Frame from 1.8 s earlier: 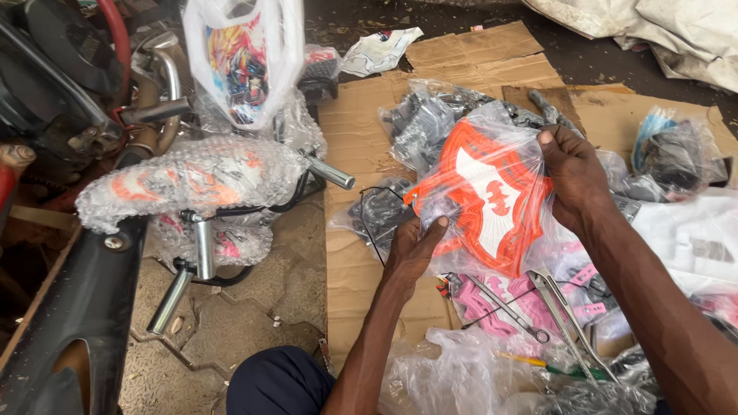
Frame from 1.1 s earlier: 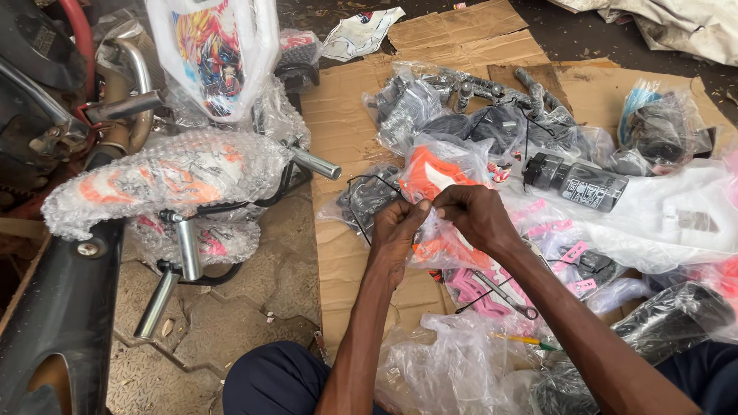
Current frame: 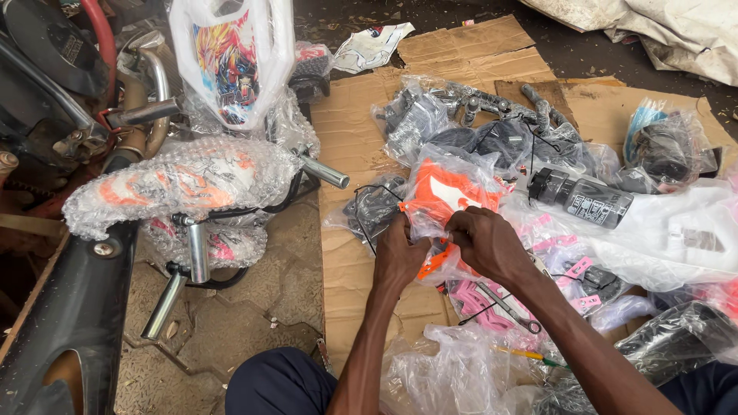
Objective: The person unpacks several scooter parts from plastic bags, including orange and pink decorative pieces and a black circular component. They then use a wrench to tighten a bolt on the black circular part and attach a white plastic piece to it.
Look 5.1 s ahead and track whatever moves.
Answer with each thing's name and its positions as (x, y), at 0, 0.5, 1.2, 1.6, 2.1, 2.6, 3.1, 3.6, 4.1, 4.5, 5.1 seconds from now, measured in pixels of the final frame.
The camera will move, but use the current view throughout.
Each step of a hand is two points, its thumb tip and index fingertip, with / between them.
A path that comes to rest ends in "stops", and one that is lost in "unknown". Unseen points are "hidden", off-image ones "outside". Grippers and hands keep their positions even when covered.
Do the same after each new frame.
orange bat-shaped plate: (452, 202) (460, 190) (455, 210) (446, 215) (449, 237) (444, 223) (463, 263) (476, 267) (463, 236) (417, 192) (419, 180)
clear plastic bag: (452, 202) (447, 192) (447, 199) (430, 216) (422, 223) (420, 197) (451, 222) (458, 234) (461, 223) (525, 207) (516, 366)
left hand: (429, 239)/(416, 227) (379, 222)/(375, 219) (394, 218)/(397, 195) (401, 203)/(404, 195) (391, 200)/(391, 186) (419, 206)/(405, 191) (429, 220)/(421, 223) (443, 219)/(438, 223) (401, 211)/(405, 209) (346, 196)/(346, 191) (347, 188)/(353, 187)
right hand: (449, 238)/(450, 229) (495, 226)/(494, 225) (490, 198)/(489, 201) (433, 223)/(436, 192) (429, 189)/(424, 191) (423, 197)/(418, 199) (451, 176)/(466, 184) (432, 197)/(440, 189) (486, 174)/(511, 154) (582, 180)/(584, 186) outside/(485, 374)

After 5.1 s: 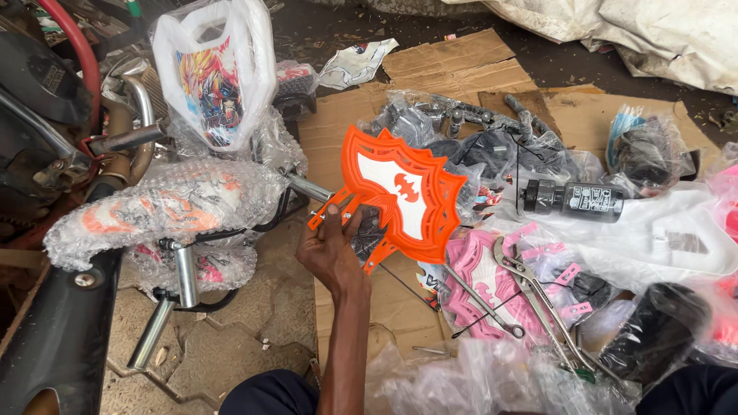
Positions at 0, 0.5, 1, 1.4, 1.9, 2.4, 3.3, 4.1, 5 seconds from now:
orange bat-shaped plate: (401, 194) (497, 214) hidden hidden hidden hidden hidden hidden hidden
pink bat-shaped plate: (490, 282) (490, 282) (490, 282) (490, 282) (490, 282) (503, 227) (484, 143) (446, 232) (398, 246)
clear plastic bag: (496, 279) (496, 279) (496, 279) (496, 279) (496, 279) (503, 227) (500, 143) (440, 230) (398, 241)
bent black wire stay: (404, 282) (404, 282) (431, 205) (417, 207) (415, 214) (403, 205) (383, 189) (368, 202) (368, 202)
left hand: (330, 204)/(336, 203) (416, 196)/(416, 186) (389, 210)/(389, 206) (388, 221)/(389, 217) (433, 247)/(430, 231) (462, 244)/(438, 208) (418, 219)/(395, 203) (421, 211)/(410, 204) (418, 199)/(416, 204)
right hand: outside/(475, 385) (518, 234)/(516, 213) outside (736, 204)/outside (591, 218)/(588, 210) (547, 184)/(546, 178) (631, 124)/(612, 146) (411, 190)/(408, 185) (426, 206)/(424, 199)

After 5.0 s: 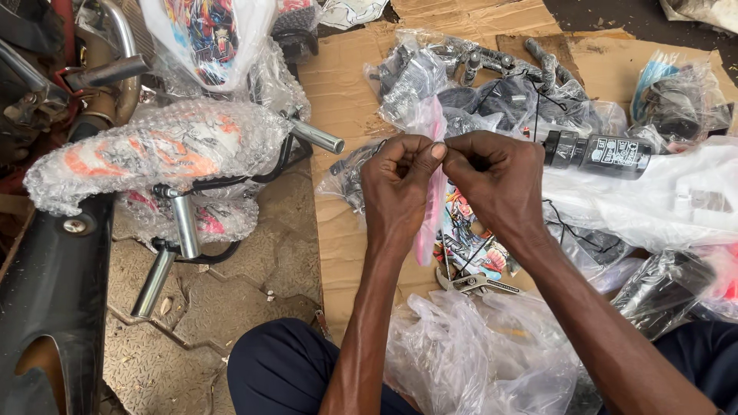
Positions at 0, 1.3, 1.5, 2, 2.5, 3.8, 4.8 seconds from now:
pink bat-shaped plate: (431, 190) (470, 214) (466, 220) (473, 221) (471, 259) (443, 81) (529, 135)
clear plastic bag: (431, 184) (470, 208) (468, 208) (479, 203) (516, 210) (442, 298) (452, 344)
left hand: (442, 147)/(438, 154) (453, 184)/(451, 153) (439, 176)/(441, 167) (377, 152)/(369, 142) (443, 169)/(417, 166) (369, 60)/(361, 57) (466, 88)/(459, 86)
right hand: (450, 155)/(448, 147) (464, 164)/(474, 167) (456, 179)/(471, 185) (514, 241)/(526, 257) (554, 230)/(542, 232) (516, 352)/(481, 322) (577, 231)/(573, 221)

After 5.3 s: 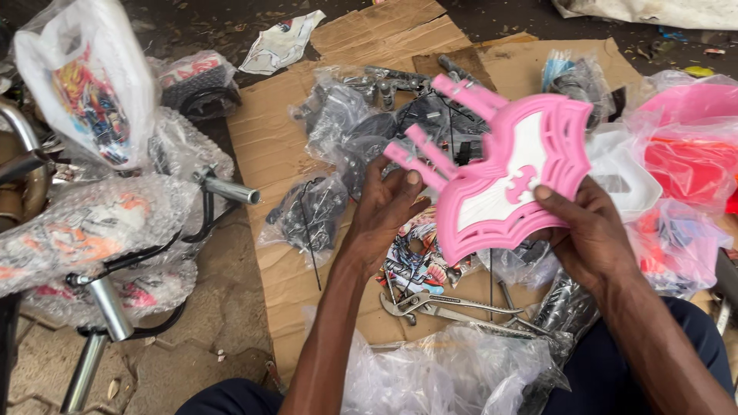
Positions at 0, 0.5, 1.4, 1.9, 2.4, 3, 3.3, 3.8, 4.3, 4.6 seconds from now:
bunch of empty plastic bags: (444, 375) (446, 376) (402, 393) (426, 347) (644, 266) hidden hidden hidden hidden hidden
small crumpled plastic bag: hidden hidden hidden hidden hidden (388, 310) (318, 379) (362, 381) (352, 372) (352, 372)
small bag of black parts: (307, 213) (307, 213) (307, 213) (307, 213) (307, 213) (307, 213) (307, 213) (307, 213) (318, 206) (327, 204)
bent black wire stay: (307, 225) (307, 225) (307, 225) (307, 225) (307, 225) (307, 225) (307, 225) (307, 225) (312, 218) (324, 220)
left hand: (416, 177)/(401, 154) outside/(423, 344) outside/(411, 357) (385, 302)/(382, 286) (438, 370)/(441, 360) (382, 318)/(382, 311) (301, 284)/(306, 279) (307, 263)/(309, 248) (328, 224)/(284, 223) (340, 231)/(306, 224)
right hand: (549, 186)/(547, 170) (650, 171)/(671, 151) outside/(417, 339) (406, 338)/(396, 283) (603, 250)/(668, 190) (426, 347)/(403, 305) (349, 386)/(333, 364) (300, 403)/(295, 405) (381, 197)/(393, 170) (390, 187)/(406, 181)

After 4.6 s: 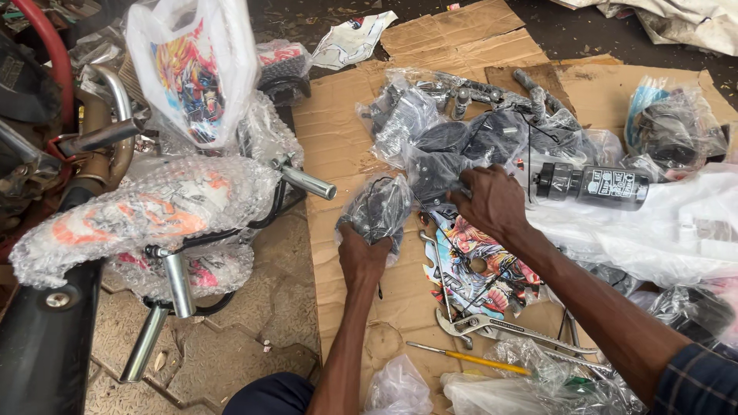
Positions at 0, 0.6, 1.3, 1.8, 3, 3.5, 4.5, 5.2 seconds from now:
small bag of black parts: (378, 207) (586, 152) (564, 186) stops
small bag of black parts: (441, 173) (701, 138) (653, 164) stops
clear plastic wheel bag: (455, 136) (455, 136) (455, 136) (464, 136) (398, 246) (410, 264) (393, 253) (363, 265)
black plastic wheel: hidden hidden hidden hidden (377, 208) (371, 215) (360, 230) (341, 255)
black plastic wheel: hidden hidden hidden hidden (414, 278) (414, 278) (414, 276) (389, 282)
bent black wire stay: (378, 225) (577, 157) (518, 241) stops
left hand: (391, 237)/(356, 226) (578, 187)/(537, 177) (462, 239)/(457, 232) (381, 227)/(383, 227) (405, 227)/(393, 242) (405, 232)/(403, 234) (363, 249)/(363, 237) (317, 263)/(282, 242)
right hand: (450, 197)/(466, 193) (714, 164)/(720, 163) (483, 186)/(483, 168) (431, 150)/(434, 151) (442, 240)/(437, 226) (414, 237)/(415, 231) (429, 210)/(426, 206) (395, 323)/(444, 265)

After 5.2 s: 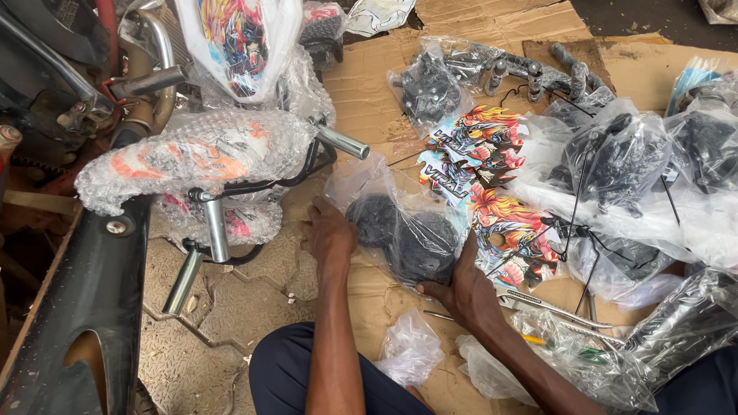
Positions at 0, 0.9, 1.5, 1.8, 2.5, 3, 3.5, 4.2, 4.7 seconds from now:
small crumpled plastic bag: (409, 348) (409, 348) (409, 348) (409, 348) (409, 348) (409, 348) (416, 373) hidden hidden
clear plastic wheel bag: (398, 228) (418, 222) (476, 157) (478, 156) (487, 190) (437, 247) hidden hidden hidden
black plastic wheel: (375, 219) (392, 227) hidden hidden (373, 206) (373, 206) (372, 201) (370, 195) (349, 194)
black plastic wheel: (424, 246) (438, 226) (426, 202) (426, 202) (426, 202) (426, 202) (426, 202) (431, 187) (461, 188)
white three-spoke wheel cover: hidden hidden (402, 221) (402, 221) (402, 221) (402, 221) (402, 221) (399, 211) (401, 204)
white three-spoke wheel cover: hidden hidden hidden hidden hidden hidden hidden (411, 191) (399, 163)
left hand: (349, 226)/(317, 203) (349, 178)/(360, 174) (343, 165)/(366, 168) (360, 171)/(368, 169) (340, 158)/(357, 166) (343, 164)/(349, 173) (381, 176)/(365, 172) (374, 196)/(360, 191) (348, 190)/(334, 188)
right hand: (424, 288)/(477, 237) (488, 225)/(490, 220) (566, 117)/(570, 117) (565, 125)/(568, 121) (523, 177)/(518, 157) (467, 233)/(456, 218) (397, 371)/(372, 362) (420, 223)/(444, 180) (499, 170)/(475, 177)

